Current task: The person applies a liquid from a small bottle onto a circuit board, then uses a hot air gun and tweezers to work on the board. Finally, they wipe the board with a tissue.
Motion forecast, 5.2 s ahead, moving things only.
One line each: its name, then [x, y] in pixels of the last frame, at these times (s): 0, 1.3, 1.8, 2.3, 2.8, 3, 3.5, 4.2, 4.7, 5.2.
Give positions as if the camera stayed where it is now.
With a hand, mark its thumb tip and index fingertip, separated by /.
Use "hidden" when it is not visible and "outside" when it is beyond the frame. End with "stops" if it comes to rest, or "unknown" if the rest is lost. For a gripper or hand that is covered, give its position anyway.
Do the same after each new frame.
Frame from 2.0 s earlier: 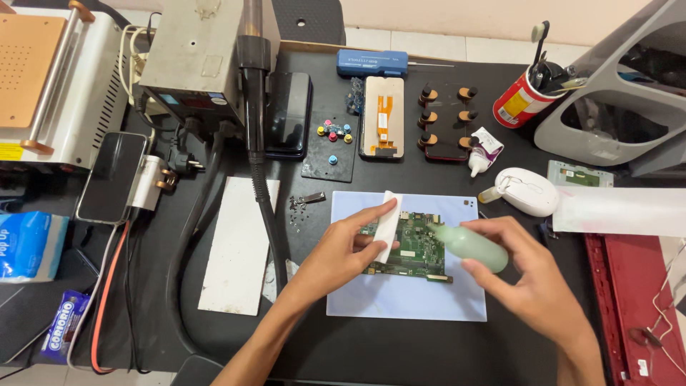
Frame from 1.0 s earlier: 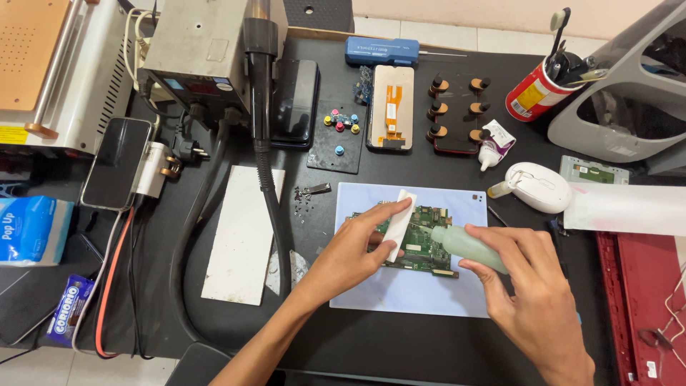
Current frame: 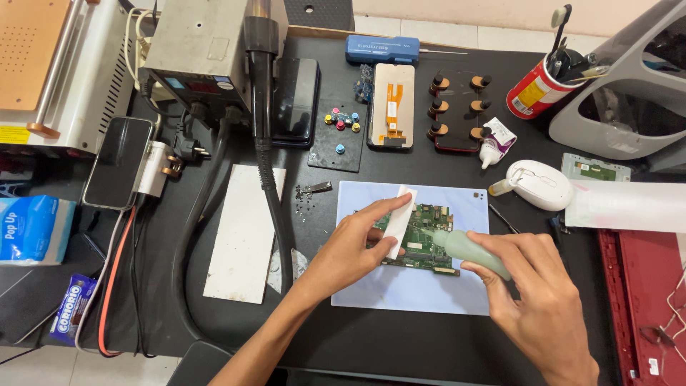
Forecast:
small pale green squeeze bottle: [472, 249] [550, 135] [546, 140] stops
folded white tissue: [399, 223] [428, 238] [442, 242] [433, 258] [499, 221] [463, 219] [441, 223] [478, 216] [464, 220] [436, 225]
left hand: [393, 241]/[410, 194] [422, 259]/[440, 211] [432, 262]/[445, 213] [432, 260]/[436, 244] [417, 248]/[407, 223] [396, 261]/[387, 198] [380, 265]/[380, 201] stops
right hand: [468, 267]/[476, 233] [545, 143]/[574, 118] [465, 248]/[453, 223] [449, 266]/[444, 251] [498, 224]/[501, 213] [470, 226]/[469, 213] [451, 245]/[439, 223] [487, 215]/[477, 208] [470, 225]/[466, 213] [453, 249]/[433, 222]

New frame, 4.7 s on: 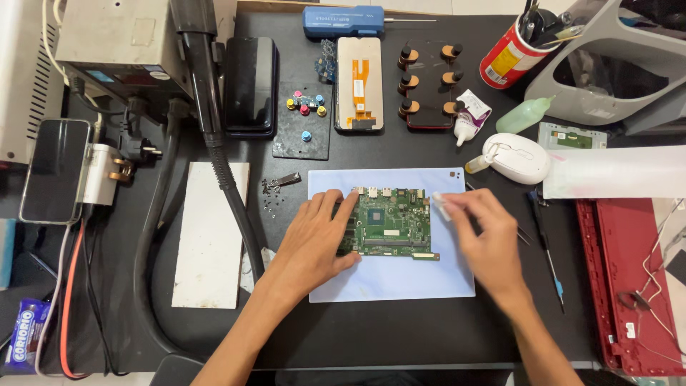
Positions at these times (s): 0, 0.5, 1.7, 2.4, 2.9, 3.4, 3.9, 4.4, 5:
folded white tissue: [442, 206] [413, 213] [456, 201] [443, 209] [412, 213] [413, 219] [447, 224] [414, 211] [416, 212]
right hand: [448, 211]/[443, 199] [431, 237]/[410, 211] [463, 205]/[454, 193] [452, 214]/[448, 202] [431, 232]/[411, 210] [439, 237]/[412, 217] [461, 216]/[443, 217] [430, 236]/[414, 208] [437, 239]/[416, 210]

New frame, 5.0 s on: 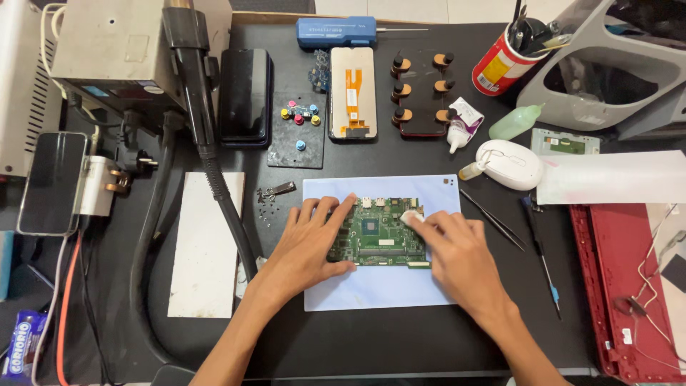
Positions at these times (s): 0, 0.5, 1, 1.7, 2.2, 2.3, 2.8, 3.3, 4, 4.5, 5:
folded white tissue: [412, 218] [418, 217] [425, 216] [406, 218] [426, 220] [425, 217] [408, 221] [408, 223] [437, 227] [451, 209] [422, 221]
right hand: [433, 245]/[412, 216] [439, 256]/[418, 216] [441, 235]/[420, 212] [421, 258]/[406, 217] [443, 223]/[423, 214] [438, 227]/[423, 211] [423, 256]/[407, 216] [428, 249]/[408, 220] [452, 229]/[433, 222] [471, 212]/[453, 206] [440, 250]/[421, 215]

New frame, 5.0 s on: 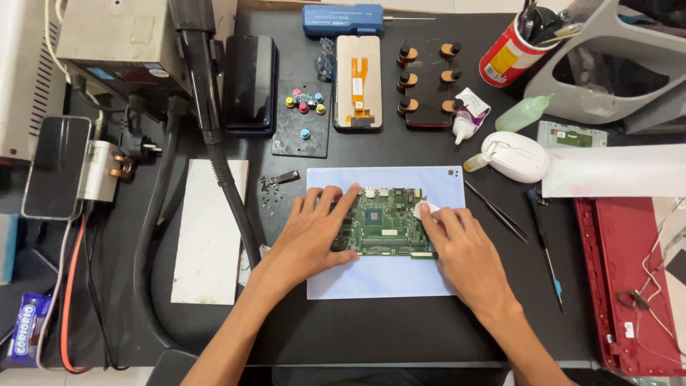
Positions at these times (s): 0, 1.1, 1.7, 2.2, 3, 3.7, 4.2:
folded white tissue: [424, 211] [412, 211] [414, 210] [403, 151] [417, 146] stops
green circuit board: [373, 222] [373, 222] [373, 222] [373, 222] [376, 224] [384, 224] [387, 229]
left hand: [355, 261]/[353, 186] [355, 261]/[352, 187] [354, 260]/[353, 185] [353, 260]/[351, 185] [370, 271]/[354, 177] [380, 263]/[384, 190] [385, 271]/[384, 193]
right hand: [443, 241]/[424, 205] [438, 238]/[413, 207] [437, 236]/[416, 206] [415, 142]/[422, 120] [483, 264]/[486, 253] [453, 264]/[456, 250] [449, 272]/[454, 265]

